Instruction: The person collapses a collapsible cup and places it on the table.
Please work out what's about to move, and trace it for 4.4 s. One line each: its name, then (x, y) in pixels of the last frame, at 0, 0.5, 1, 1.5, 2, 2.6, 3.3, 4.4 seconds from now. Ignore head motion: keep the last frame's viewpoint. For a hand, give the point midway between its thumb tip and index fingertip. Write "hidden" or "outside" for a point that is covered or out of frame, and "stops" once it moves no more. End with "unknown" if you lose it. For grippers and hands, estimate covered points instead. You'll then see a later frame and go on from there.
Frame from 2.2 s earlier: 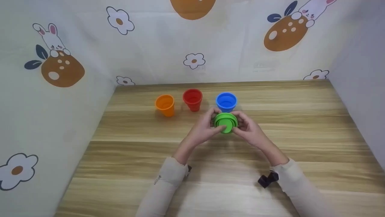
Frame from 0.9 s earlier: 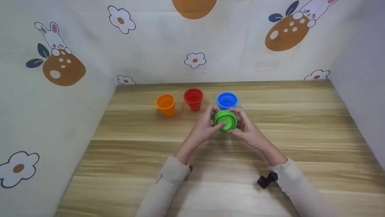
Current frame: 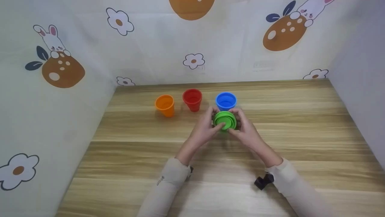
left hand: (220, 120) (217, 119) (216, 120) (216, 123) (217, 123) (216, 119) (213, 120) (210, 123)

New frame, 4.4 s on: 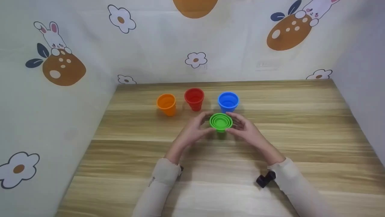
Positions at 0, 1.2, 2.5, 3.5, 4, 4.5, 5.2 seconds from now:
green collapsible cup: (221, 122) (221, 127) (221, 129) stops
left hand: (212, 123) (213, 128) (213, 130) (211, 117) (213, 112) (217, 109) (220, 109)
right hand: (224, 123) (223, 128) (222, 129) (227, 124) (233, 115) (234, 110) (235, 109)

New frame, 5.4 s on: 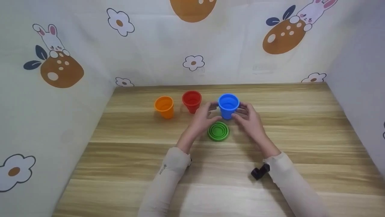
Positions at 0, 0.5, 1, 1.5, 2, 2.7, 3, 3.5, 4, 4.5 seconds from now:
blue collapsible cup: (229, 106) (230, 110) (227, 118) (227, 122) (227, 123) (226, 127) (226, 128) stops
left hand: (217, 111) (218, 111) (218, 113) (219, 116) (217, 116) (216, 116) (216, 117) (220, 122) stops
right hand: (233, 110) (235, 111) (233, 115) (233, 119) (234, 118) (229, 120) (229, 122) stops

